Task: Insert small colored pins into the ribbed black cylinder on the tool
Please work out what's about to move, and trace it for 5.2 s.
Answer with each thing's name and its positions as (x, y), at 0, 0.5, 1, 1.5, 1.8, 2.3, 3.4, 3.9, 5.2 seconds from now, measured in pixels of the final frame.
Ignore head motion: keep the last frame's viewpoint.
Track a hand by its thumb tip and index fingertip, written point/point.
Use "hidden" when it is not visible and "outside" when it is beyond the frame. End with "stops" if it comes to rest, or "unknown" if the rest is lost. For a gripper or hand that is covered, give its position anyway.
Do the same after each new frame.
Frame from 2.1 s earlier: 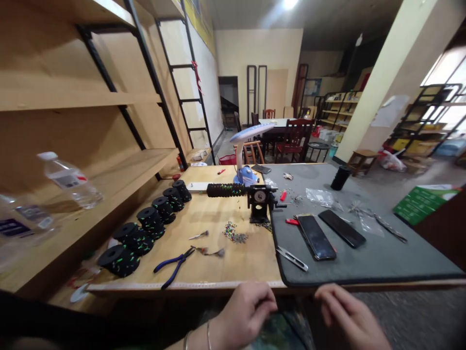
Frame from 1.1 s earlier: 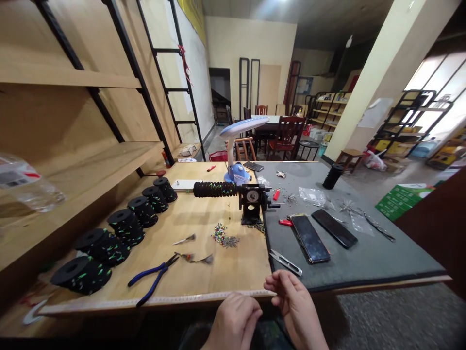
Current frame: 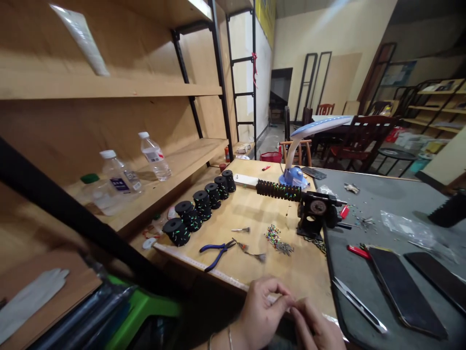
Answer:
wire bundle with orange beads: (242, 247) (245, 247) (249, 253) (281, 319) (283, 324) (285, 332) (270, 318) (263, 318) (265, 320)
left hand: (289, 289)/(290, 298) (240, 242)/(247, 246) (251, 259)/(249, 259) (287, 329)/(281, 327) (288, 335)/(283, 333) (294, 342)/(283, 340) (284, 321)/(278, 330) (278, 316)/(272, 330) (277, 320)/(271, 332)

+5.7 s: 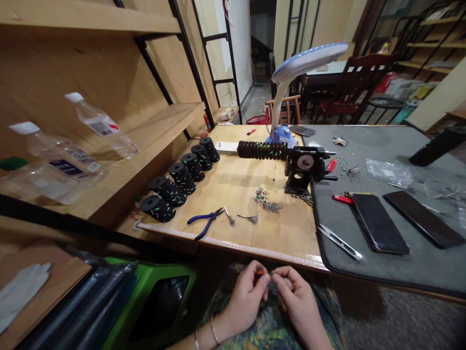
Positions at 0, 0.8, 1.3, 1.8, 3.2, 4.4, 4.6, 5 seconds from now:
wire bundle with orange beads: (261, 272) (263, 274) (260, 271) (261, 270) (262, 273) (268, 279) (265, 277) (262, 281)
left hand: (270, 271)/(268, 280) (272, 272)/(269, 282) (271, 270)/(265, 279) (271, 269)/(265, 279) (270, 271)/(268, 282) (276, 279)/(273, 288) (276, 280)/(271, 284) (273, 289)/(271, 287)
right hand: (273, 272)/(273, 278) (281, 266)/(284, 274) (275, 276)/(280, 287) (272, 278)/(279, 290) (273, 272)/(274, 281) (282, 266)/(284, 277) (284, 266)/(286, 277) (280, 272)/(285, 281)

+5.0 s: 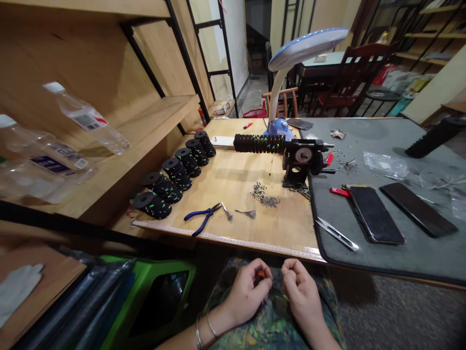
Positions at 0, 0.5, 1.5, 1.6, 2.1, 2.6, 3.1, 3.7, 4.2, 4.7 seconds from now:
wire bundle with orange beads: (261, 274) (257, 278) (229, 233) (232, 238) (256, 255) (256, 260) (252, 255) (227, 188) (228, 196) (228, 196)
wire bundle with gray beads: (228, 214) (228, 214) (228, 214) (228, 214) (228, 214) (228, 214) (228, 214) (228, 214) (229, 215) (234, 230)
left hand: (271, 282)/(270, 280) (271, 277)/(273, 281) (240, 231)/(240, 235) (242, 238)/(242, 241) (272, 258)/(267, 263) (269, 259)/(268, 266) (262, 254)/(263, 262) (223, 190)/(229, 191) (224, 211)/(234, 211) (237, 233)/(235, 236)
right hand: (278, 265)/(284, 273) (274, 270)/(274, 274) (284, 271)/(287, 282) (286, 269)/(288, 280) (284, 273)/(284, 284) (287, 268)/(281, 248) (271, 262)/(270, 272) (282, 255)/(281, 266) (280, 255)/(280, 267) (277, 257)/(276, 268)

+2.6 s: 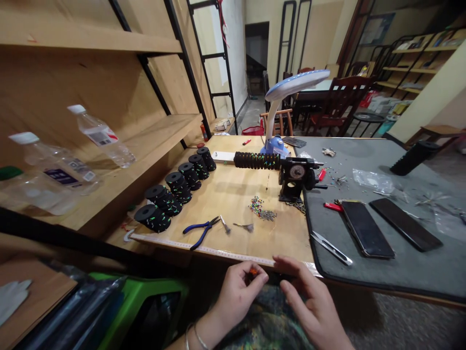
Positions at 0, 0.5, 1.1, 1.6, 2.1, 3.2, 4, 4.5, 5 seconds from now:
wire bundle with orange beads: (254, 272) (250, 268) (227, 201) (227, 209) stops
wire bundle with gray beads: (226, 227) (226, 227) (226, 227) (228, 228) (232, 243) (204, 299) (262, 293) stops
left hand: (266, 273)/(265, 281) (259, 268)/(260, 276) (222, 203)/(228, 204) (223, 224)/(232, 224) (235, 247)/(233, 250) (218, 295)/(207, 303) (271, 292)/(260, 297) (270, 294)/(261, 298) (274, 292)/(266, 293)
right hand: (284, 282)/(277, 261) (268, 276)/(268, 287) (279, 268)/(278, 280) (277, 268)/(277, 281) (274, 271)/(273, 283) (259, 275)/(259, 284) (271, 284)/(270, 296) stops

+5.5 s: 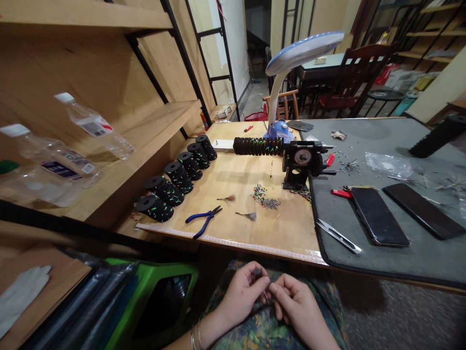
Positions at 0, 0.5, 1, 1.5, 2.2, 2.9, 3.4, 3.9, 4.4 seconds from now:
wire bundle with gray beads: (262, 278) (260, 274) (262, 278) (263, 281) (260, 285) (261, 279) (260, 274) (253, 266) (252, 268)
left hand: (275, 278)/(266, 281) (268, 279)/(267, 281) (266, 280)/(268, 285) (269, 284)/(268, 289) (271, 290)/(270, 292) (270, 289)/(270, 287) (271, 282)/(269, 282) (265, 271)/(263, 274) (264, 272)/(263, 279)
right hand: (269, 279)/(275, 298) (265, 283)/(274, 299) (267, 278)/(276, 295) (273, 273)/(276, 284) (280, 268)/(281, 281) (279, 268)/(282, 281) unknown

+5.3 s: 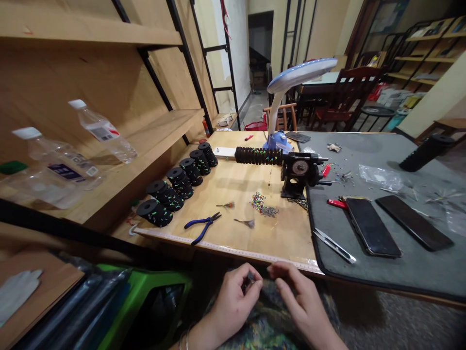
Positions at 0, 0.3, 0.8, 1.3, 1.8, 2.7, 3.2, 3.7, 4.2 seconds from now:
wire bundle with gray beads: (250, 277) (253, 278) (234, 255) (251, 271) (261, 270) (230, 234) (219, 221) stops
left hand: (260, 280)/(260, 288) (262, 279)/(263, 286) (242, 253)/(247, 259) (268, 273)/(268, 271) (273, 270)/(274, 279) (244, 222)/(245, 218) (266, 215)/(267, 217) (277, 253)/(272, 253) (272, 272)/(265, 269)
right hand: (279, 279)/(273, 271) (270, 285)/(270, 297) (283, 281)/(285, 292) (283, 278)/(284, 289) (290, 277)/(291, 249) (290, 264)/(288, 277) (295, 270)/(292, 282) (290, 275)/(289, 290) (275, 283)/(274, 300)

